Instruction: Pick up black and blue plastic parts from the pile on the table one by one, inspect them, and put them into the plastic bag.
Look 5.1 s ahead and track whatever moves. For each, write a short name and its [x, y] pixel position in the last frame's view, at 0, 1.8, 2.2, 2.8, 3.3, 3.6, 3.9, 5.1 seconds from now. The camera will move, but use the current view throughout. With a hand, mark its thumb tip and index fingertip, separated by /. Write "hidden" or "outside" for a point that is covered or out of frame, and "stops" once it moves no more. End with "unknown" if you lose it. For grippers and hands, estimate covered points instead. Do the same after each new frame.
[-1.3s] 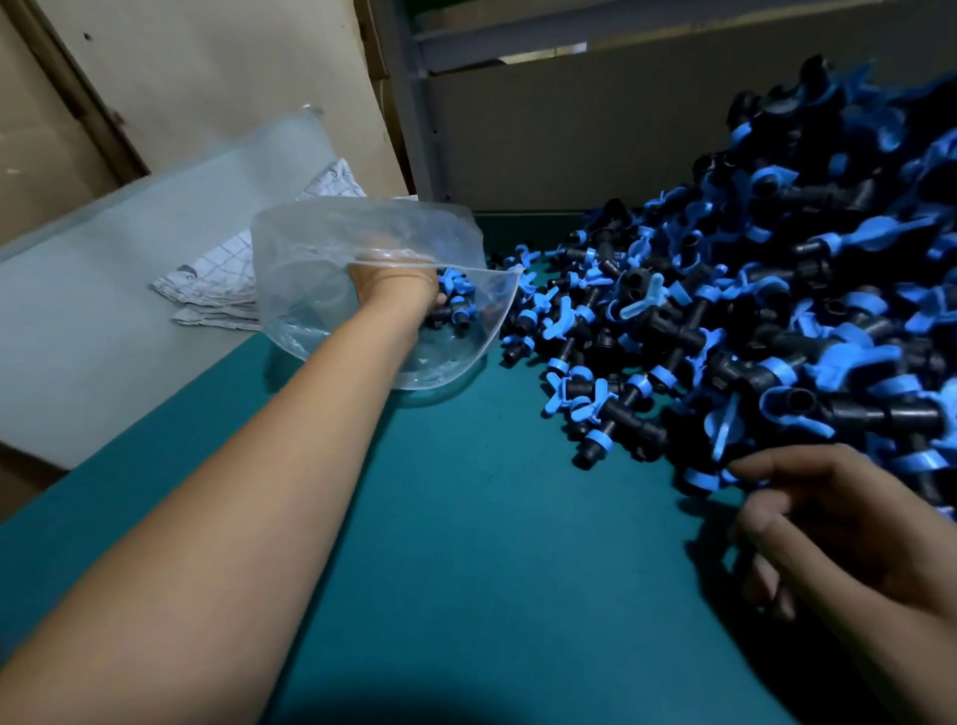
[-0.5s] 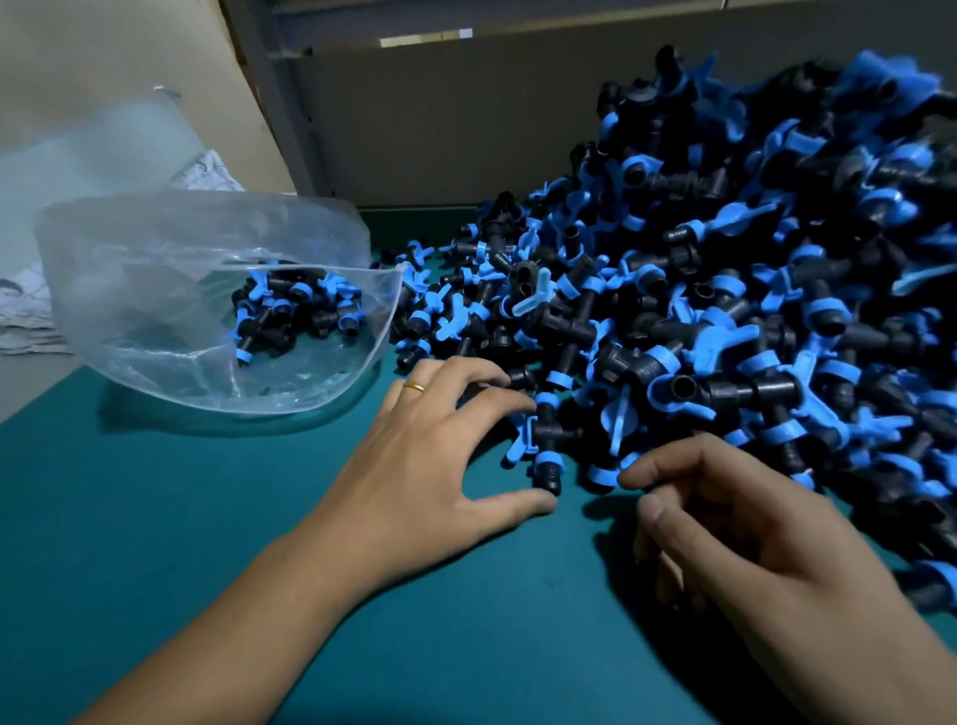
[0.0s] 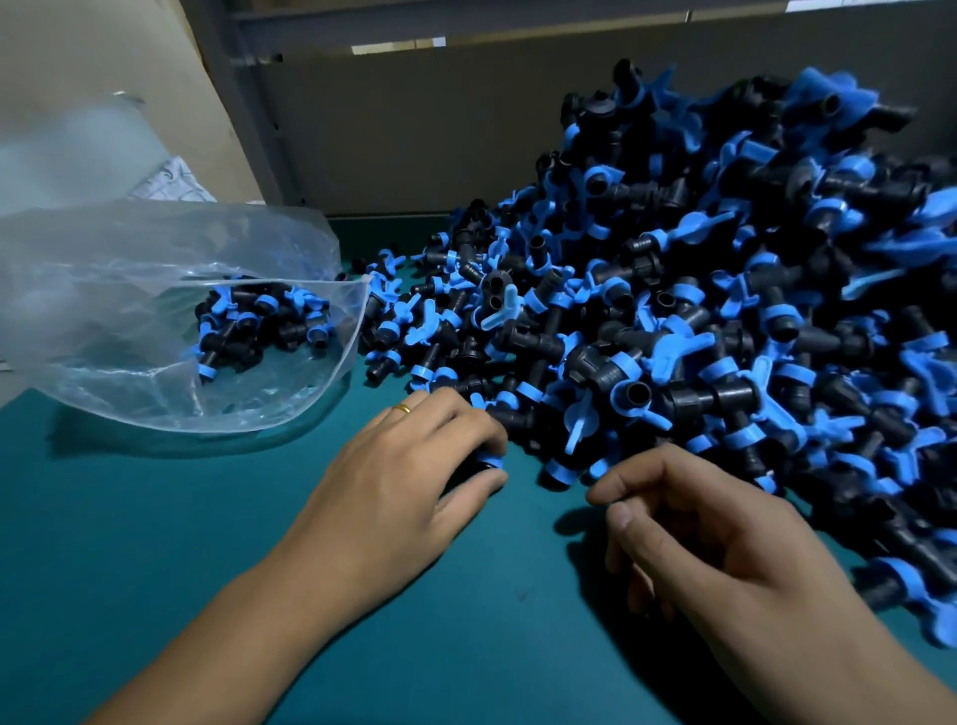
black and blue plastic valve: [476, 457] [562, 484] [564, 464] [568, 460] [566, 474] [560, 473] stops
left hand: [504, 470]/[495, 456] [490, 468]/[519, 478] [487, 450]/[508, 457] [491, 466]/[495, 417] [503, 481]/[504, 446] [499, 482]/[500, 440] [511, 486]/[496, 444] [491, 455]/[497, 483]
right hand: [607, 513]/[596, 507] [662, 493]/[581, 489] [640, 465]/[610, 447] [638, 510]/[636, 455] [650, 462]/[639, 492] [657, 463]/[636, 496] [644, 476]/[632, 480] [635, 513]/[628, 454]

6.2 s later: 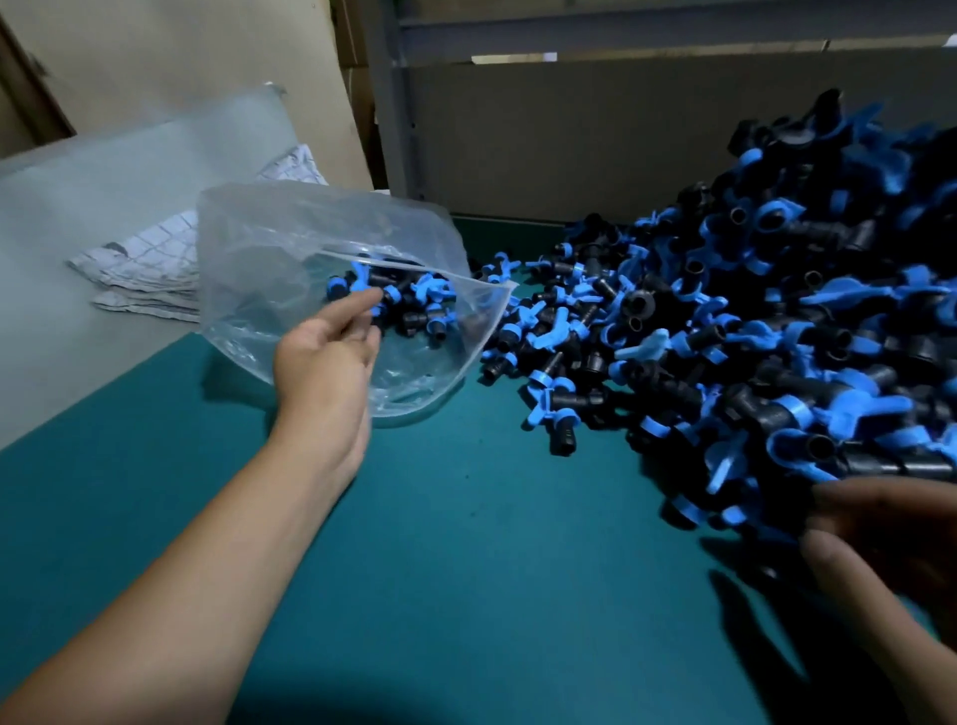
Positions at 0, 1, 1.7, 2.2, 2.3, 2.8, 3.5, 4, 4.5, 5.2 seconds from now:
black and blue plastic valve: [804, 456] [871, 565] [775, 517] [731, 537] [725, 544] [753, 495] [760, 516] [723, 495] [757, 498] [752, 496]
left hand: [373, 354]/[380, 295] [562, 459]/[598, 484] [703, 518]/[708, 538] [678, 495]/[677, 496] [680, 501]/[683, 507] [682, 483]/[691, 460] [684, 513]/[678, 484] [669, 491]/[676, 449] [670, 509]/[684, 458] [669, 500]/[673, 451]

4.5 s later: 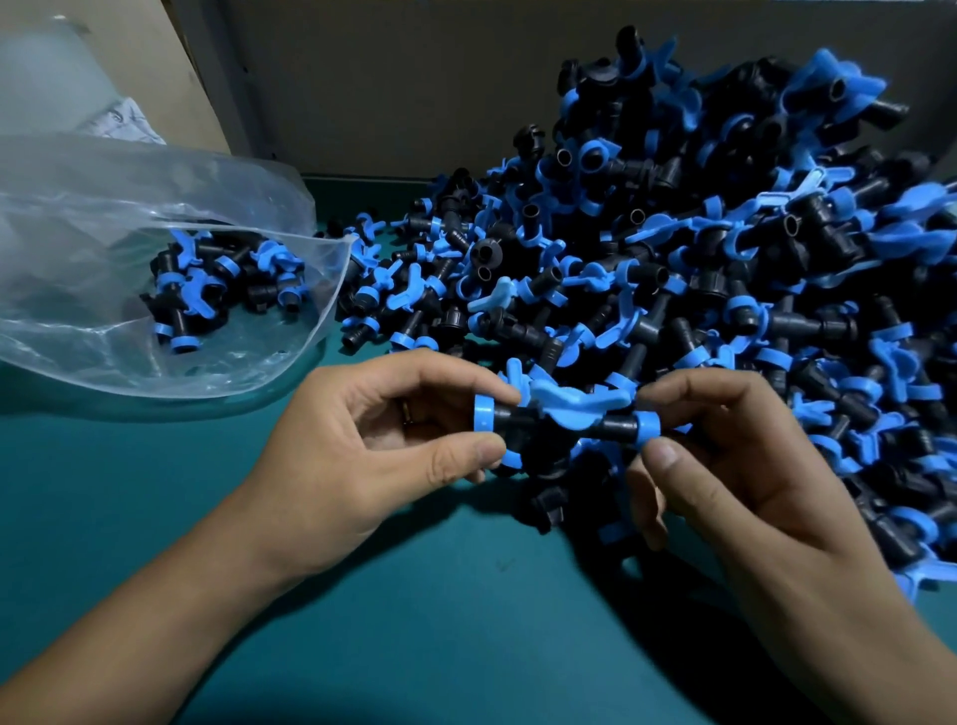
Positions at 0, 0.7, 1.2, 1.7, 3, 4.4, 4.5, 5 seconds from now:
black and blue plastic valve: [565, 423] [561, 422] [563, 434] hidden [262, 338] stops
black and blue plastic valve: hidden hidden hidden [556, 404] hidden [556, 460] [558, 459] [549, 433]
left hand: [492, 448]/[505, 396] [492, 439]/[497, 391] [522, 472]/[511, 420] unknown
right hand: [666, 456]/[648, 416] [619, 489]/[617, 427] [635, 455]/[627, 426] unknown

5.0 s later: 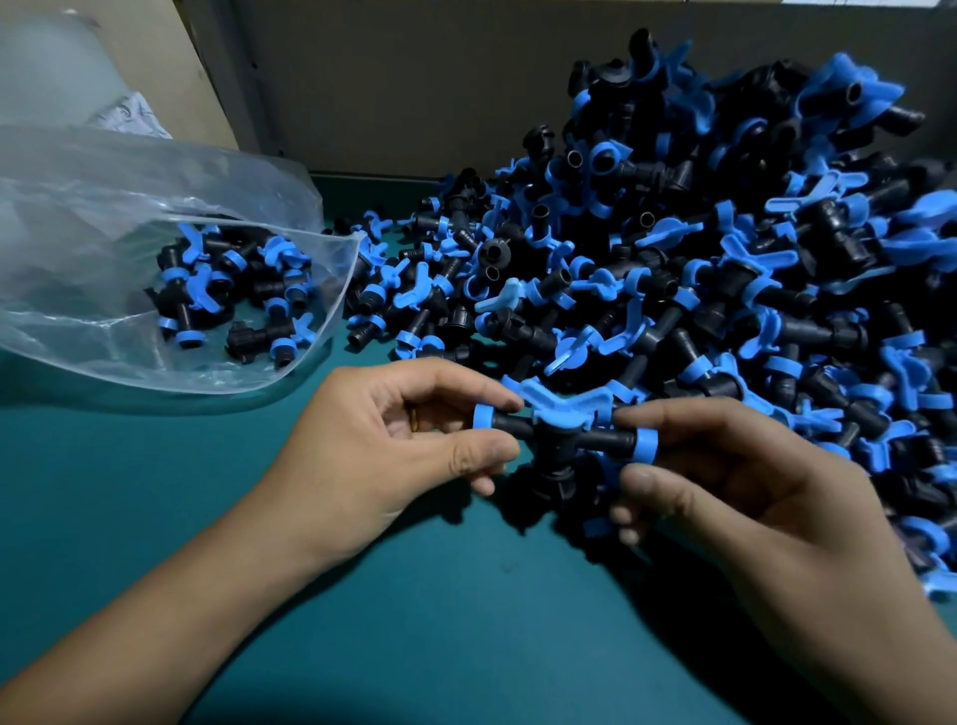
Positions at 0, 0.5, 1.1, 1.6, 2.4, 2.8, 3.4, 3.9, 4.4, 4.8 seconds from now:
black and blue plastic valve: [559, 435] [558, 425] [570, 437] hidden hidden [238, 308] stops
black and blue plastic valve: [576, 493] [576, 493] [576, 493] [576, 493] [564, 473] [563, 471] [523, 446] [555, 465] [555, 452] [549, 467]
right hand: [647, 486]/[629, 426] [627, 508]/[626, 422] [673, 462]/[638, 424] unknown

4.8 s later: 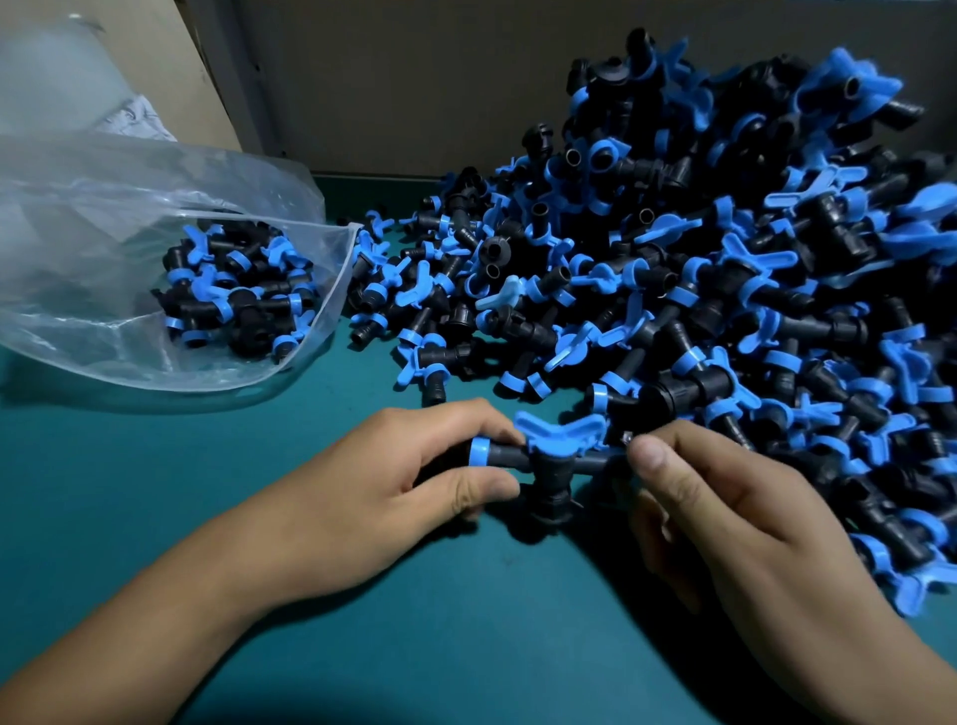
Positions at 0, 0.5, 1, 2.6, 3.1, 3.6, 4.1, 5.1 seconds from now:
black and blue plastic valve: [552, 463] [555, 462] [562, 466] [252, 286] hidden hidden hidden hidden
black and blue plastic valve: hidden hidden hidden hidden hidden [614, 457] [578, 436] [590, 434]
black and blue plastic valve: hidden hidden hidden hidden [590, 472] [533, 496] [530, 507] [530, 507]
right hand: [654, 447]/[640, 507] [658, 442]/[651, 510] [669, 435]/[658, 526] unknown

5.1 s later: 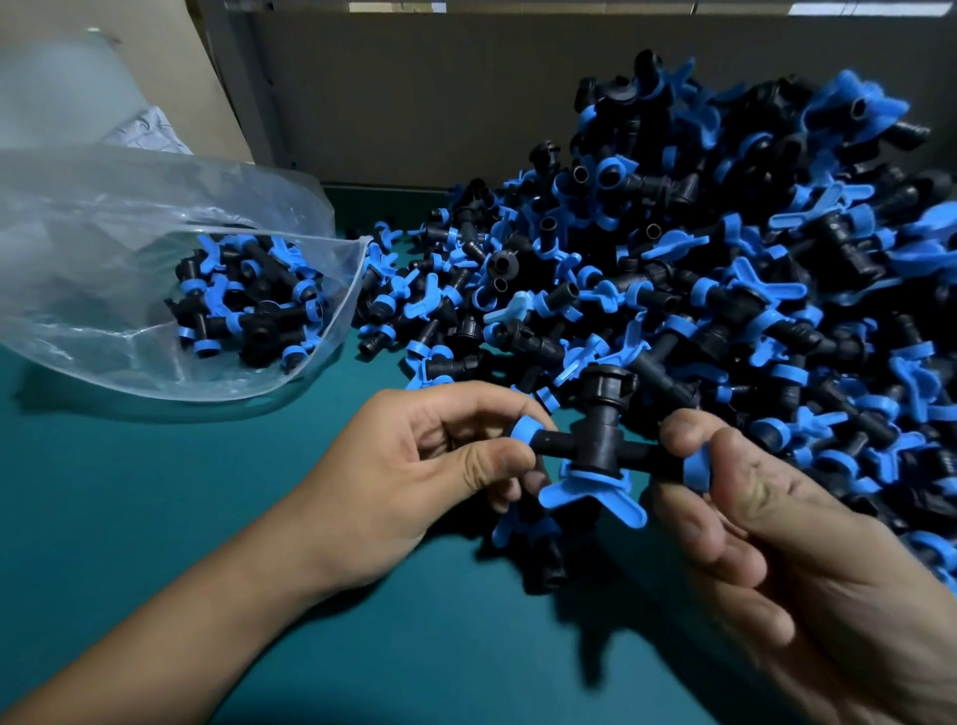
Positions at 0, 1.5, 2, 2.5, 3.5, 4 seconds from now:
black and blue plastic valve: [598, 451] [569, 446] [463, 352] [213, 292] stops
black and blue plastic valve: [538, 538] [538, 538] [538, 538] [538, 538] [618, 482] [557, 459]
left hand: [526, 449]/[545, 437] [515, 465]/[511, 418] [413, 356]/[413, 339] [242, 312]/[226, 278] [595, 526]/[603, 430] [506, 439]/[522, 417]
right hand: [709, 437]/[689, 431] [619, 494]/[623, 453] [662, 445]/[605, 466] [635, 513]/[607, 475] [642, 477]/[623, 452] [638, 481]/[582, 448]

